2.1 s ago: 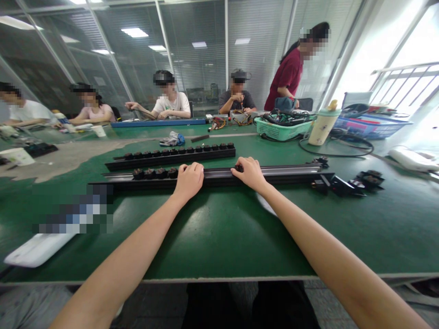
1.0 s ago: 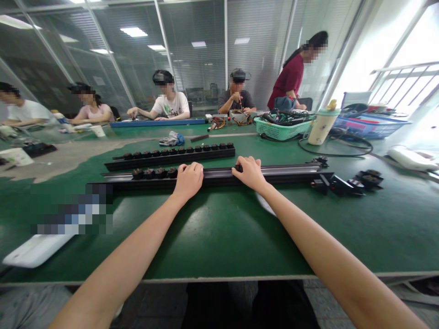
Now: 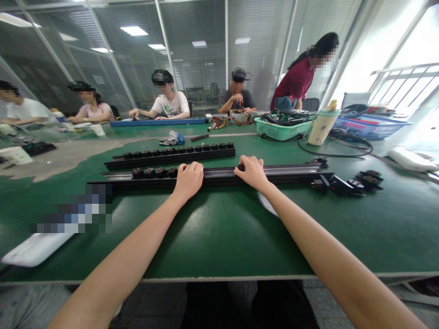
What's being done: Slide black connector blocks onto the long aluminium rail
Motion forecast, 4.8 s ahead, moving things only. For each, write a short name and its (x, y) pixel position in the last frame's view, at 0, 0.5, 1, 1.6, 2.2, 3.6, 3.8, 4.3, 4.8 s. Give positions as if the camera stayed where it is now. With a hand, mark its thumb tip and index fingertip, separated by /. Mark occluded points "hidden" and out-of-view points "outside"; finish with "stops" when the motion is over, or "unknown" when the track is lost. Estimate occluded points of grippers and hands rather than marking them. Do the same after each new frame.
black connector block: (242, 167) (243, 167) (245, 167) (246, 167) (247, 167) (250, 166) stops
right hand: (237, 168)/(240, 168) (238, 168)/(241, 168) (240, 168)/(243, 167) (241, 169)/(245, 167) (241, 168)/(247, 167) stops

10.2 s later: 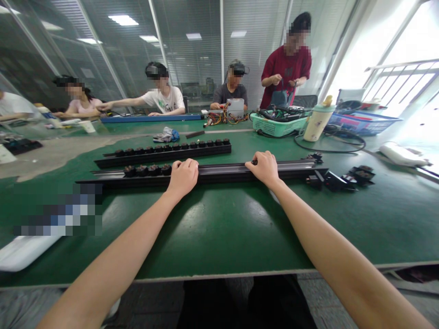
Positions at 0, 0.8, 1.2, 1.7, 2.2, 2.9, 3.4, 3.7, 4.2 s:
black connector block: (254, 163) (256, 162) (256, 162) (256, 161) (257, 161) (259, 160) (260, 160) stops
right hand: (249, 162)/(253, 164) (251, 162)/(254, 164) (251, 162)/(254, 164) (252, 162)/(254, 164) (254, 161)/(255, 164) (255, 161)/(255, 163) (257, 160)/(257, 163) stops

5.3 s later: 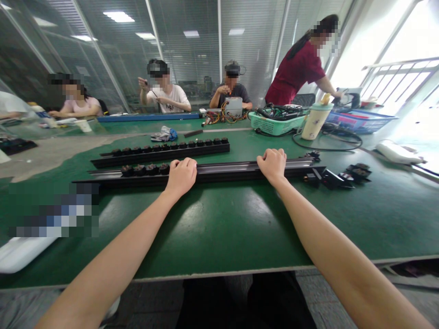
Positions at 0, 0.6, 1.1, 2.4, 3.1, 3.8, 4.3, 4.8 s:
black connector block: (264, 158) (266, 157) (267, 157) (270, 156) (273, 159) (278, 160) (282, 160) (283, 160)
right hand: (262, 158)/(262, 160) (263, 157)/(263, 160) (264, 157)/(264, 159) (268, 157)/(269, 159) (268, 160)/(268, 161) (270, 160)/(273, 159) (273, 161)/(283, 163) (275, 160)/(284, 163)

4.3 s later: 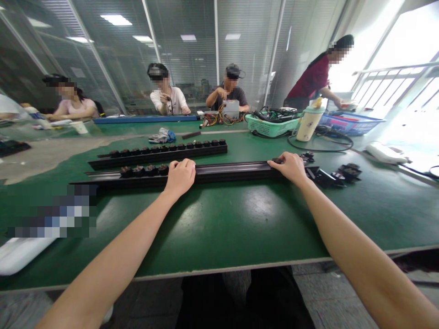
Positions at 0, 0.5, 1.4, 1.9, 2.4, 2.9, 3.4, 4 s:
black connector block: (278, 161) (279, 161) (283, 160) (284, 159) (286, 160) (287, 160) (289, 159) (291, 159)
right hand: (269, 162)/(279, 164) (272, 161)/(280, 163) (276, 160)/(283, 162) (278, 160)/(284, 163) (279, 160)/(285, 162) (281, 160)/(286, 162) (283, 159)/(289, 162) (285, 160)/(292, 161)

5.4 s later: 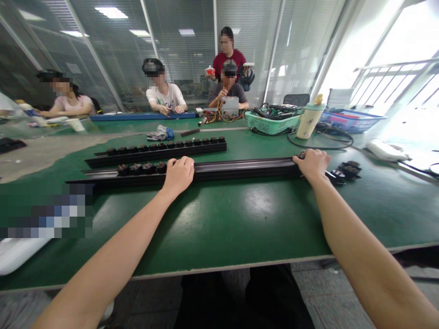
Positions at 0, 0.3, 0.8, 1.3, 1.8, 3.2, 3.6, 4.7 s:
black connector block: (301, 156) (302, 156) (305, 156) (307, 156) (309, 156) (317, 157) (318, 158) hidden
right hand: (294, 156)/(302, 159) (295, 157)/(303, 159) (298, 156)/(307, 158) (300, 156)/(310, 158) (302, 155)/(310, 157) (310, 158)/(321, 161) (311, 158)/(324, 160) (337, 161)/(348, 160)

